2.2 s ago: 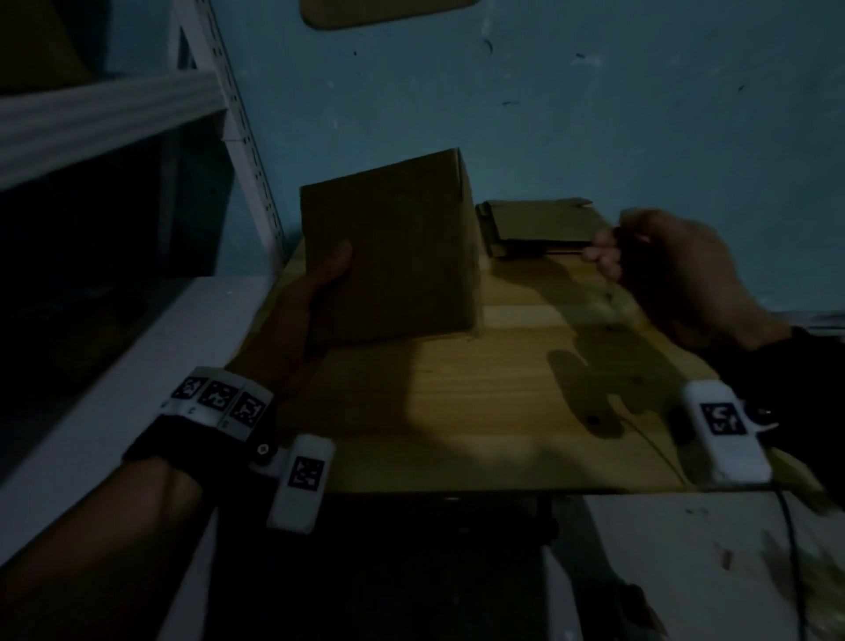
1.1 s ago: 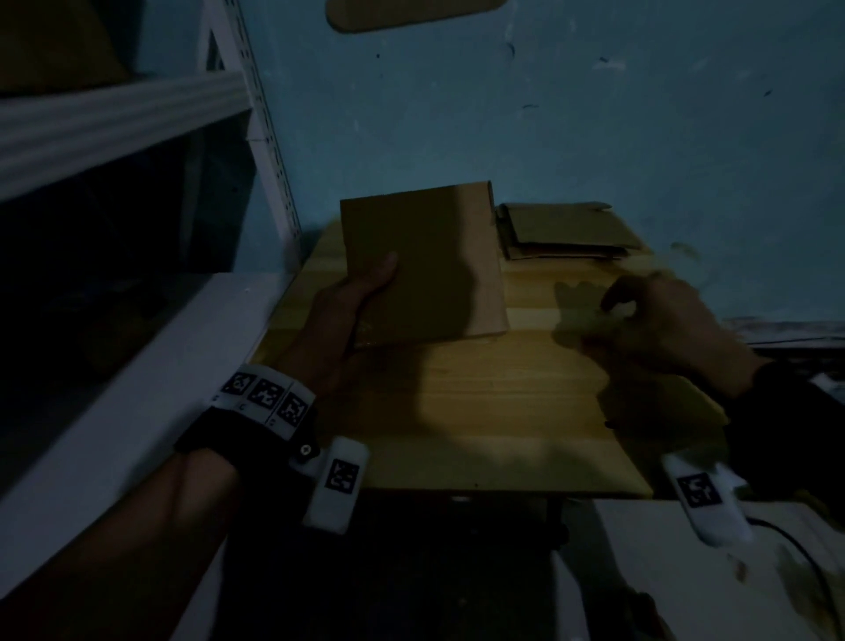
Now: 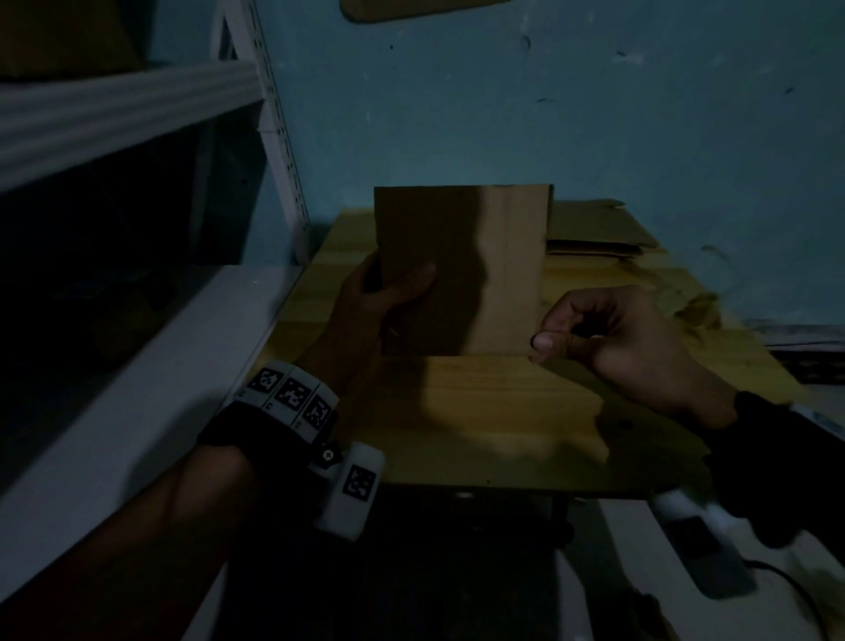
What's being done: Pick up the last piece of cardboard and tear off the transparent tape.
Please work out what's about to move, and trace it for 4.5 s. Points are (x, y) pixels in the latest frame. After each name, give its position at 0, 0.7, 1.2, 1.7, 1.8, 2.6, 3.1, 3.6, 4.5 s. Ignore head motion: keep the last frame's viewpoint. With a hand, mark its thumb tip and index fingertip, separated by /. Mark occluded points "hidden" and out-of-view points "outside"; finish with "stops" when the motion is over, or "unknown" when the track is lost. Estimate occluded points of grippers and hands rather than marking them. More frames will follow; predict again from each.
small brown cardboard box: (462, 270) (455, 265) (458, 278) (464, 286) (462, 286) (455, 275) (459, 278) (451, 242) (439, 242)
transparent tape scrap: hidden hidden hidden hidden hidden (549, 344) (548, 347) (546, 321) (553, 296)
left hand: (426, 272)/(425, 246) (415, 266)/(434, 263) (421, 267)/(436, 271) (427, 274)/(443, 277) (425, 271)/(441, 275) (418, 266)/(434, 270) (418, 265)/(430, 269) (391, 236)/(425, 239) (372, 235)/(405, 236)
right hand: (533, 341)/(540, 347) (545, 327)/(545, 341) (551, 307)/(543, 361) (536, 335)/(552, 368) (536, 333)/(554, 365) (544, 320)/(540, 341) (555, 328)/(544, 346) (568, 295)/(599, 320) (585, 273)/(573, 285)

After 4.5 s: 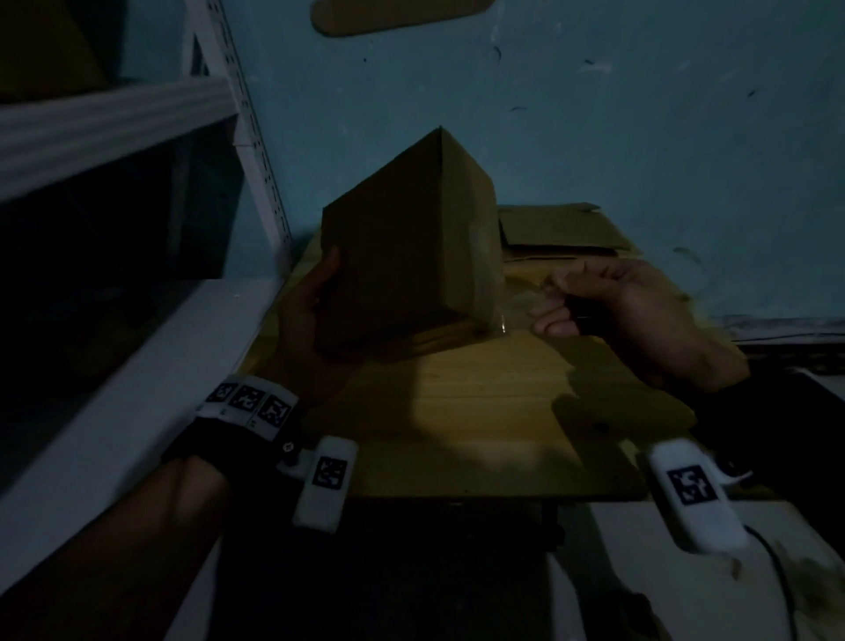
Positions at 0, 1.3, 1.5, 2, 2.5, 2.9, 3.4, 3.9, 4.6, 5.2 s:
small brown cardboard box: (411, 254) (423, 265) (424, 261) (429, 272) (397, 250) (392, 251) (396, 256) (401, 261) stops
transparent tape scrap: (524, 304) (531, 313) (538, 315) (569, 290) (642, 267) (617, 314) (592, 326) stops
left hand: (342, 250)/(378, 248) (356, 258)/(399, 257) (356, 257)/(402, 253) (361, 258)/(397, 262) (344, 256)/(363, 261) (340, 242)/(369, 247) (340, 242)/(371, 253) (338, 254)/(374, 251) (350, 248)/(375, 258) (340, 251)/(374, 254)
right hand: (554, 280)/(543, 293) (558, 281)/(572, 320) (566, 277)/(579, 309) (596, 238)/(600, 282) (664, 212)/(654, 254) (623, 293)/(633, 291) (603, 316)/(609, 312) (601, 340)/(600, 327) (608, 358)/(606, 345) (606, 330)/(617, 318)

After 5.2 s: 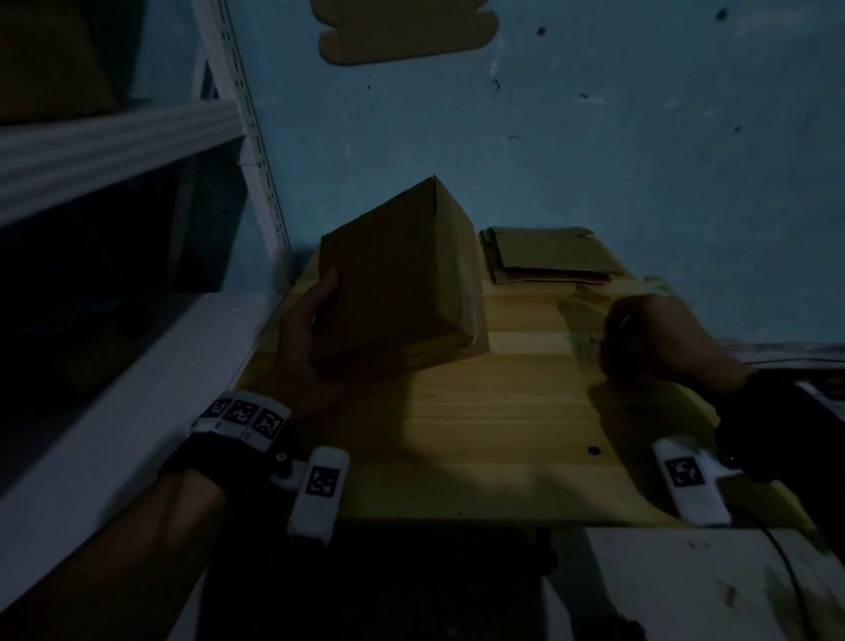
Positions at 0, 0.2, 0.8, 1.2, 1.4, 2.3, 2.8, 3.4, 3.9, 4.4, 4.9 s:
small brown cardboard box: (400, 283) (400, 284) (403, 289) (405, 290) (405, 290) (431, 309) (433, 306) (435, 304) (440, 309) (446, 313) (438, 310)
transparent tape scrap: (589, 346) (588, 349) (590, 348) (591, 351) (587, 361) (625, 333) (625, 333) hidden hidden hidden hidden
left hand: (341, 273)/(374, 275) (341, 273)/(373, 274) (345, 278)/(379, 277) (346, 277)/(380, 274) (347, 276)/(381, 274) (377, 286)/(406, 298) (389, 290)/(413, 306) (390, 287)/(414, 305) (396, 291)/(418, 312) (407, 295)/(428, 320) (397, 290)/(421, 310)
right hand: (599, 353)/(609, 342) (597, 356)/(605, 347) (596, 383)/(604, 370) (593, 407)/(589, 372) (565, 373)/(596, 352) (498, 342)/(478, 329) (500, 357)/(487, 339) (512, 339)/(511, 282) (514, 335)/(518, 314) (520, 312)/(518, 331) (525, 303)/(520, 322)

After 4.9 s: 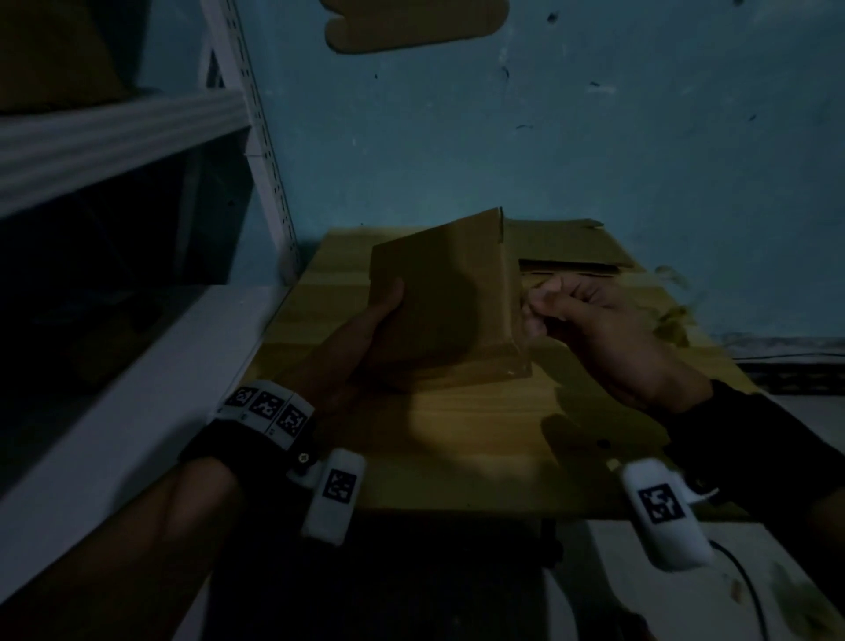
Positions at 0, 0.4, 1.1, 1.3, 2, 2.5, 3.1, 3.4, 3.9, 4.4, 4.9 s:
small brown cardboard box: (446, 301) (451, 291) (462, 284) (455, 285) (467, 314) (454, 326) (466, 346) (456, 337) (464, 286) (446, 281) (437, 280)
long transparent tape strip: (523, 317) (543, 302) (544, 297) (540, 298) (540, 285) (538, 275) (577, 260) (569, 270) (563, 245) (510, 258) (462, 285)
left hand: (405, 281)/(429, 302) (423, 295)/(428, 297) (369, 275)/(407, 297) (372, 259)/(404, 289) (395, 305)/(413, 314) (405, 301)/(422, 307) (404, 308)/(425, 316) (397, 298)/(419, 305) (398, 264)/(411, 265) (412, 294)/(417, 247) (468, 338)/(440, 249)
right hand: (535, 294)/(529, 314) (552, 292)/(551, 302) (545, 280)/(539, 281) (539, 284)/(532, 269) (545, 288)/(540, 294) (557, 266)/(553, 283) (605, 237)/(580, 263) (578, 249)/(506, 292) (590, 242)/(539, 258) (556, 255)/(507, 273) (489, 285)/(469, 320)

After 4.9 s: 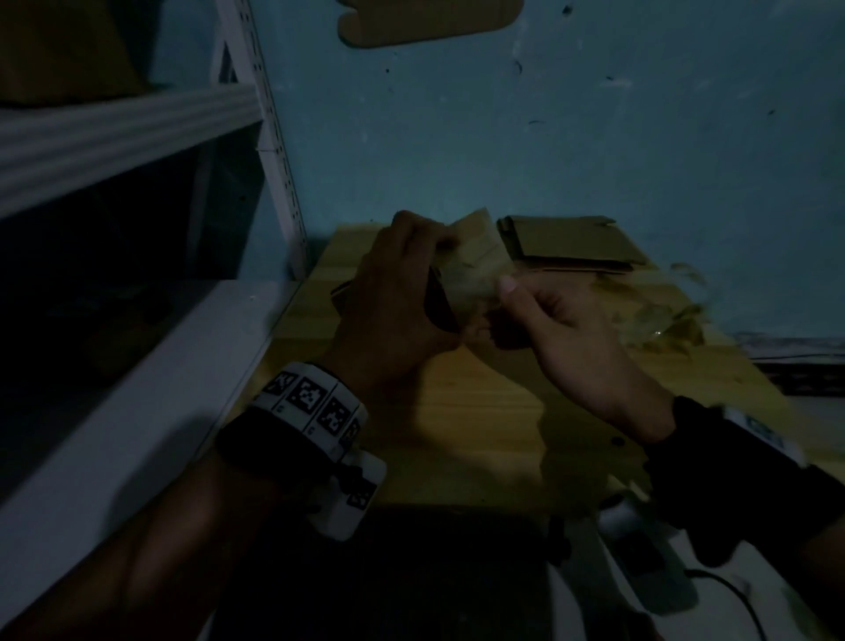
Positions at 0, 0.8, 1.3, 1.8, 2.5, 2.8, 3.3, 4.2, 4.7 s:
long transparent tape strip: (478, 280) (493, 287) (504, 284) (501, 275) (481, 277) (484, 281) (486, 287) (489, 285) (494, 296)
left hand: (483, 333)/(455, 244) (448, 353)/(449, 245) (436, 347)/(438, 248) (428, 340)/(423, 243) (421, 337)/(413, 242) (424, 342)/(415, 243) (428, 348)/(421, 244) (436, 354)/(435, 254) (433, 350)/(431, 255)
right hand: (506, 280)/(484, 315) (536, 261)/(526, 289) (552, 255)/(543, 289) (561, 253)/(555, 286) (564, 279)/(528, 286) (563, 269)/(528, 292) (551, 273)/(526, 299) (503, 293)/(547, 301) (512, 287)/(563, 298)

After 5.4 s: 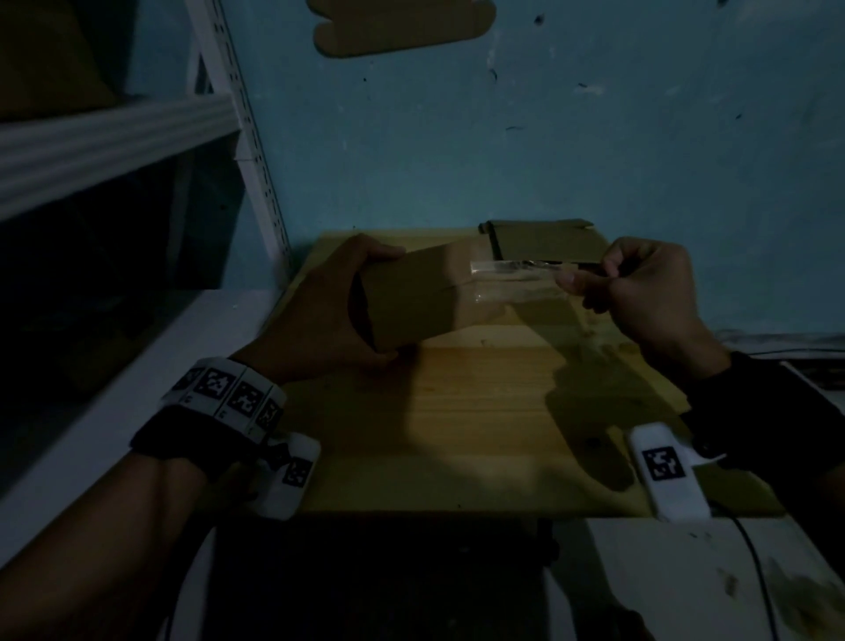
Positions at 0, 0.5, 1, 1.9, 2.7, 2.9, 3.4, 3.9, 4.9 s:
small brown cardboard box: (426, 293) (425, 293) (413, 284) (417, 324) (429, 324) stops
long transparent tape strip: (515, 280) (529, 280) (524, 276) (483, 291) stops
left hand: (402, 354)/(399, 259) (400, 357)/(399, 261) (382, 348)/(382, 250) (357, 287)/(382, 239) (414, 326)/(426, 254) (423, 331)/(428, 253) stops
right hand: (562, 272)/(602, 280) (583, 270)/(625, 280) (576, 276)/(583, 278) (521, 278)/(498, 267) (502, 282)/(496, 275) (497, 283)/(496, 279) (503, 281)/(493, 270) (502, 281)/(493, 286) (498, 275)/(494, 290)

